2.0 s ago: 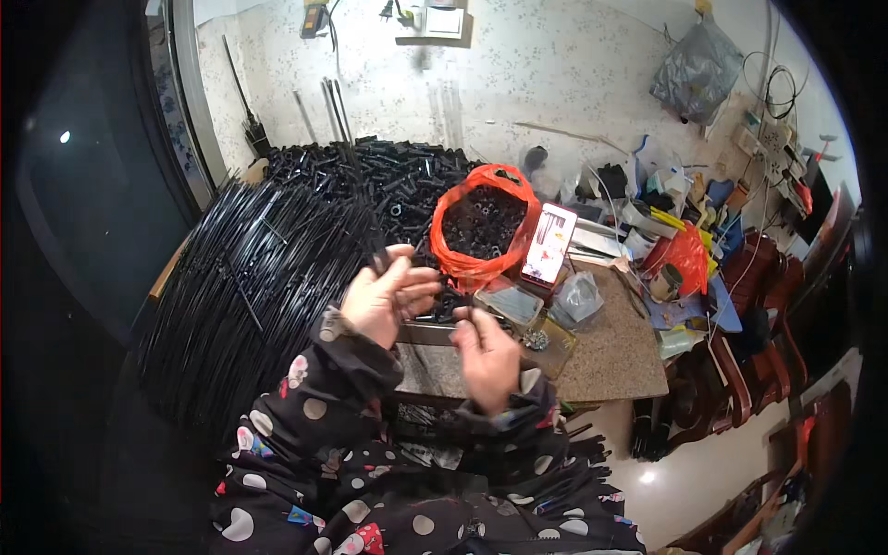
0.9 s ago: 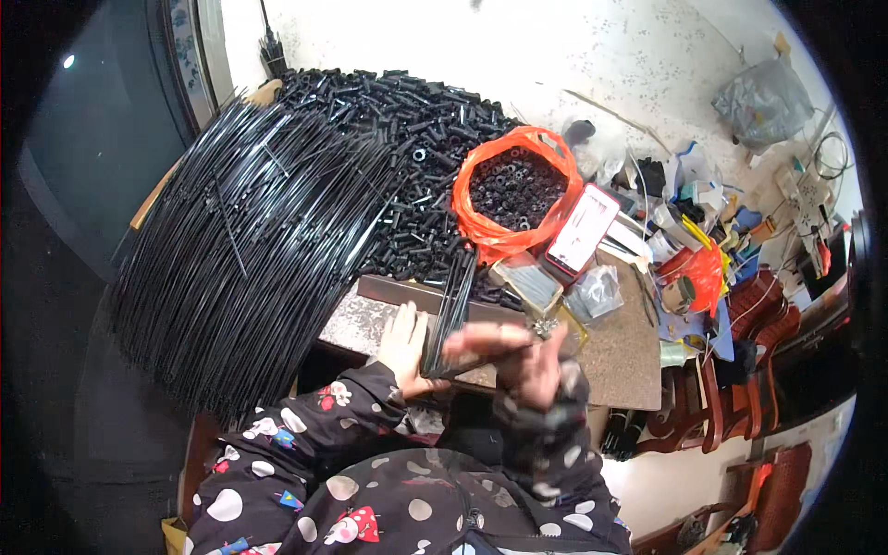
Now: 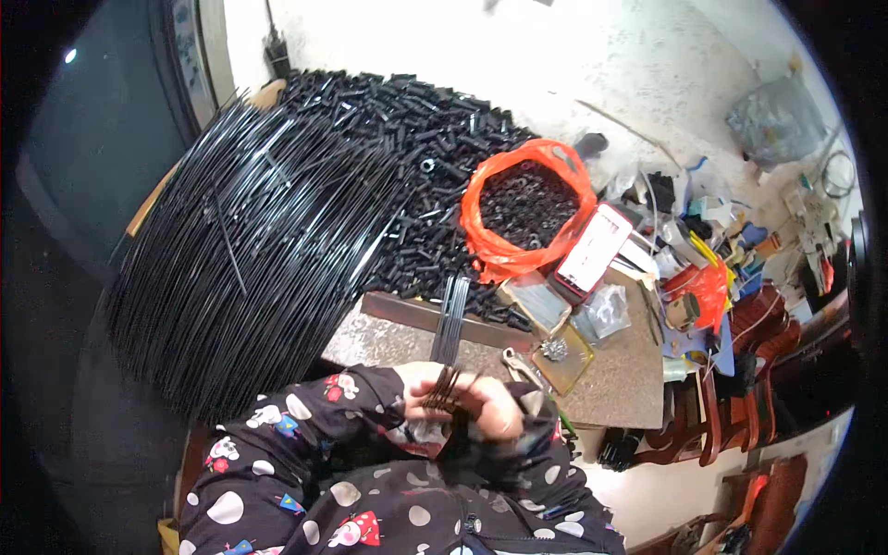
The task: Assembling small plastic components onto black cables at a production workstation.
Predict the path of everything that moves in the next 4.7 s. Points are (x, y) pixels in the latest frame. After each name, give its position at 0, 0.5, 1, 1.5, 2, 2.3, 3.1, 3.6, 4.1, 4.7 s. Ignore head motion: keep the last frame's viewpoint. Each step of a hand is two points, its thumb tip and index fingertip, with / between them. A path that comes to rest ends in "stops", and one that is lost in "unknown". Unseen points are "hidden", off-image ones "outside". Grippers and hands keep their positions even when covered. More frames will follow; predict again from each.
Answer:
bundle of black umbrella ribs: (444, 364) (450, 364) (468, 357) (453, 358) (464, 375) (470, 383) (446, 364) (443, 362) (434, 361) (436, 366)
thin metal wire: hidden hidden hidden hidden (516, 388) (501, 392) (495, 384) (432, 470) (445, 455) (423, 469)
thin metal wire: hidden hidden hidden hidden hidden hidden hidden (549, 291) (464, 311) (462, 316)
left hand: (448, 416)/(469, 403) (458, 417)/(481, 394) (480, 438)/(504, 428) (483, 379)/(496, 370) (495, 395)/(509, 383) (497, 407)/(513, 386) (458, 409)/(468, 359) (414, 431)/(454, 384) (420, 434)/(439, 381) (415, 436)/(442, 383)
right hand: (459, 373)/(424, 372) (475, 420)/(456, 391) (540, 310)/(542, 304) (538, 339)/(533, 322) (532, 410)/(532, 386) (531, 410)/(518, 390) (507, 398)/(492, 377) (554, 300)/(555, 296) (489, 322)/(484, 313) (491, 330)/(484, 318)

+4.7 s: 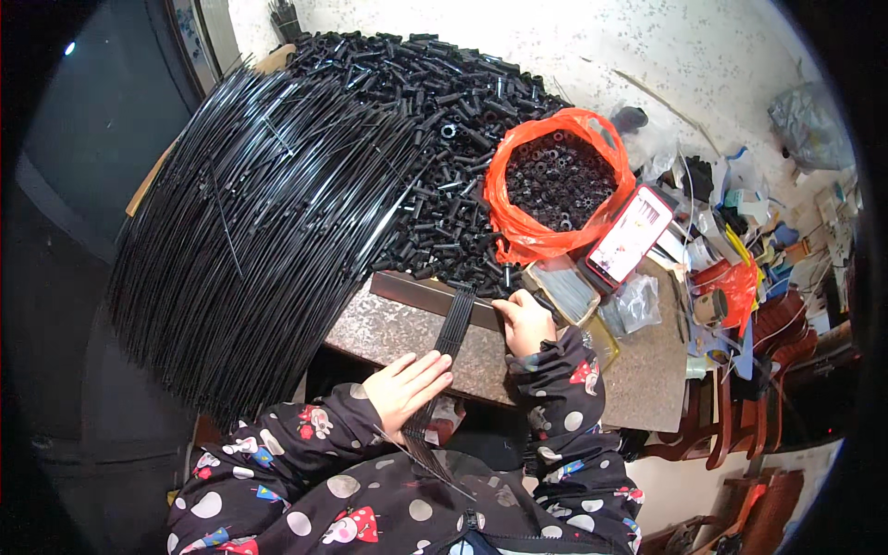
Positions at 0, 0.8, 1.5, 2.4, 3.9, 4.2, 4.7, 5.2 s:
thin metal wire: (425, 463) (445, 455) (444, 459) (451, 453) (428, 473) (424, 476) (425, 468) (427, 461)
right hand: (506, 316)/(498, 303) (504, 316)/(495, 302) (491, 307)/(482, 297) (497, 297)/(496, 290) (542, 299)/(535, 288) (512, 315)/(504, 304) (515, 317)/(506, 307) (510, 305)/(502, 294)

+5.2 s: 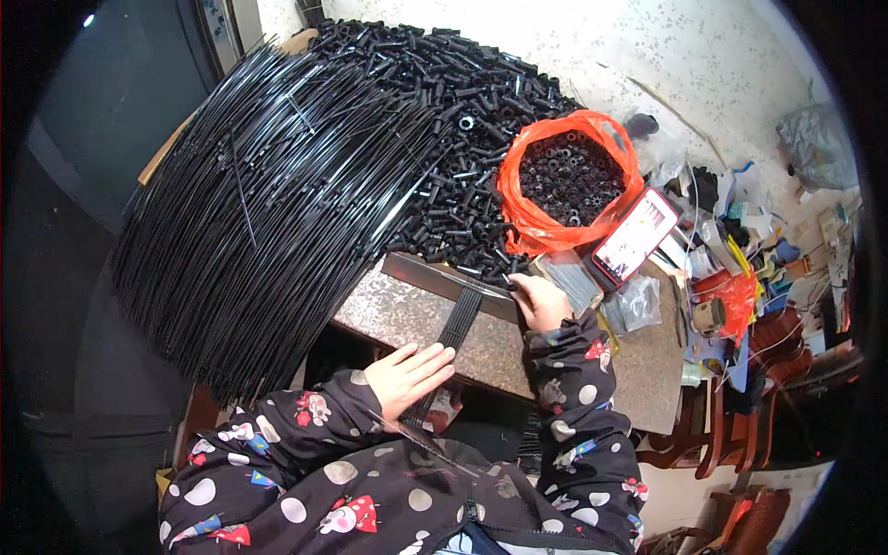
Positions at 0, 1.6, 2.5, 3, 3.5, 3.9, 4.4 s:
bundle of black umbrella ribs: (448, 344) (453, 382) (465, 388) (478, 392) (482, 385) (460, 415) (444, 442)
thin metal wire: (473, 283) hidden hidden hidden (457, 377) (480, 376) hidden
left hand: (410, 421)/(451, 365) (466, 385)/(471, 377) (529, 354)/(536, 346) (542, 115)/(529, 86) (502, 113)/(500, 99) (515, 66)/(509, 56) (450, 315)/(447, 304)
right hand: (516, 296)/(509, 285) (528, 480)/(526, 432) (487, 374)/(464, 366) (487, 369)/(480, 359) (477, 373)/(468, 375) (479, 380)/(470, 372) (477, 382)/(472, 374)

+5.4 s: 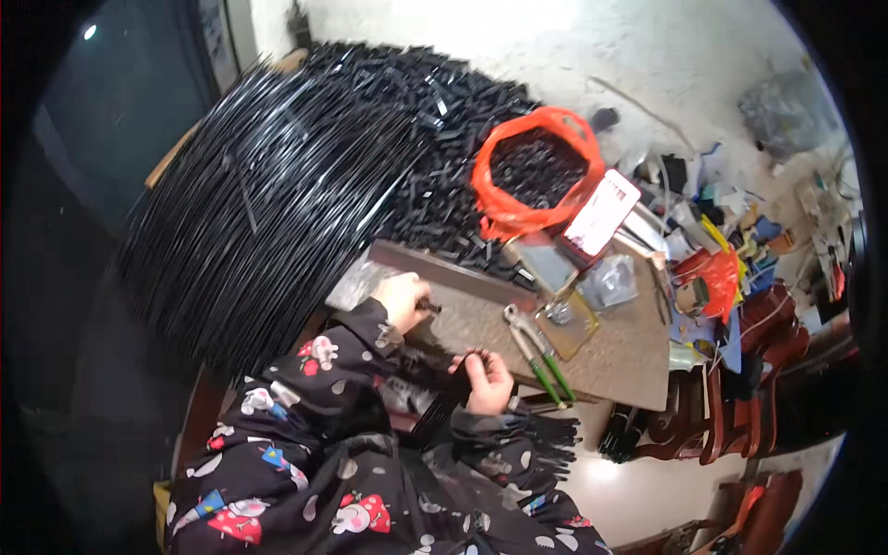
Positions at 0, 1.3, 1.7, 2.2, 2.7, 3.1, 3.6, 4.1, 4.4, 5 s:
bundle of black umbrella ribs: (438, 411) (410, 442) (409, 440) (410, 439) (411, 437) (410, 440) (407, 441) stops
thin metal wire: hidden (451, 365) (453, 361) (453, 361) (455, 359) (449, 360) (434, 358) (428, 374) (420, 367) (414, 377)
black plastic sleeve: (430, 307) (437, 355) (430, 347) (431, 347) (437, 351) (430, 353) (431, 349) (420, 368) (413, 364) (407, 369)
black plastic flanged cap: hidden (394, 343) (386, 337) (387, 335) (386, 356) (388, 351) (400, 367) (378, 353) stops
left hand: (432, 297)/(427, 289) (422, 368)/(433, 353) (418, 361)/(429, 349) (419, 362)/(430, 350) (425, 374)/(432, 348) (424, 368)/(428, 354) (426, 369)/(428, 349) (409, 381)/(420, 371) (399, 377)/(403, 364) (396, 386)/(396, 373)
right hand: (471, 355)/(466, 352) (443, 372)/(453, 364) (440, 372)/(450, 363) (440, 370)/(451, 360) (441, 367)/(451, 358) (437, 369)/(442, 364) (437, 370)/(442, 368) (422, 384)/(403, 373) (421, 379)/(404, 373) (414, 384)/(397, 379)

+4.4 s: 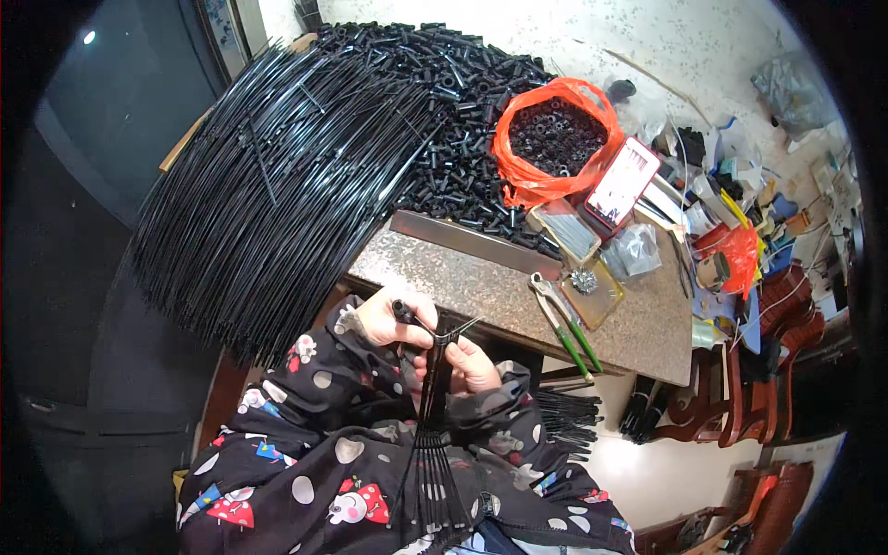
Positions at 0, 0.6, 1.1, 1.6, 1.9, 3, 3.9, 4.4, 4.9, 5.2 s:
bundle of black umbrella ribs: (431, 412) (432, 414) (433, 415) (431, 418) (432, 416) (434, 418) (437, 410) (438, 414) (453, 420) (433, 430)
thin metal wire: (450, 333) (444, 343) (470, 333) (471, 335) (471, 335) (482, 339) (499, 339) (498, 345) (481, 394) (451, 404)
black plastic flanged cap: (405, 314) (401, 314) (455, 289) (451, 291) (459, 292) (474, 316) (495, 312) (499, 318) (458, 414) (430, 418)
left hand: (428, 342)/(433, 329) (425, 351)/(425, 338) (472, 295)/(492, 292) (450, 312)/(466, 285) (454, 316)/(470, 296) (453, 364)/(462, 319) (468, 354)/(472, 326) (469, 362)/(477, 335) (432, 405)/(443, 397) (421, 399)/(428, 394)
right hand: (450, 345)/(433, 340) (443, 350)/(426, 346) (451, 348)/(443, 351) (455, 348)/(444, 350) (455, 348)/(443, 347) (469, 353)/(461, 342) (480, 353)/(470, 342) (486, 360)/(471, 343) (441, 416)/(430, 399) (435, 420)/(420, 404)

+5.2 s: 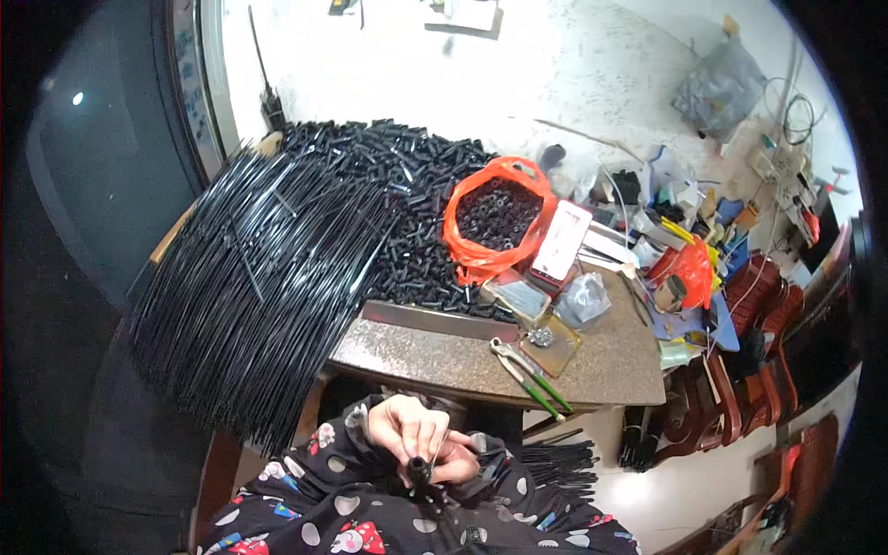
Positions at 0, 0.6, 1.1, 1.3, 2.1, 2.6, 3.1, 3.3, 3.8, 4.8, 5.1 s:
bundle of black umbrella ribs: (422, 479) (416, 414) (424, 421) (425, 418) (428, 381) (421, 346) (380, 334) (392, 351) (396, 338) (384, 337) (379, 330)
green-handled pincers: (529, 375) (529, 375) (529, 375) (529, 375) (529, 375) (505, 383) (474, 383) (464, 439) (464, 440) (458, 423) (456, 426)
thin metal wire: (434, 455) (443, 421) (449, 395) (450, 393) (451, 387) (442, 376) (431, 364) (427, 359) hidden hidden hidden
black plastic flanged cap: (418, 469) (435, 381) (433, 367) (433, 361) (438, 357) (434, 322) (393, 304) (408, 319) (411, 299) (414, 312) (392, 296)
left hand: (407, 450)/(412, 446) (434, 413)/(434, 387) (444, 417)/(445, 384) (440, 406)/(441, 386) (455, 389)/(466, 375) (457, 395)/(435, 298) (433, 397)/(393, 289) (427, 424)/(428, 332) (441, 409)/(432, 346) (426, 393)/(418, 331) (435, 375)/(420, 341)
right hand: (424, 474)/(408, 460) (433, 417)/(438, 405) (430, 403)/(443, 391) (435, 399)/(444, 393) (469, 407)/(472, 393) (508, 422)/(505, 407) (511, 434)/(511, 415) (501, 458)/(484, 471) (474, 485)/(457, 475) (472, 461)/(446, 425) (449, 455)/(443, 444)

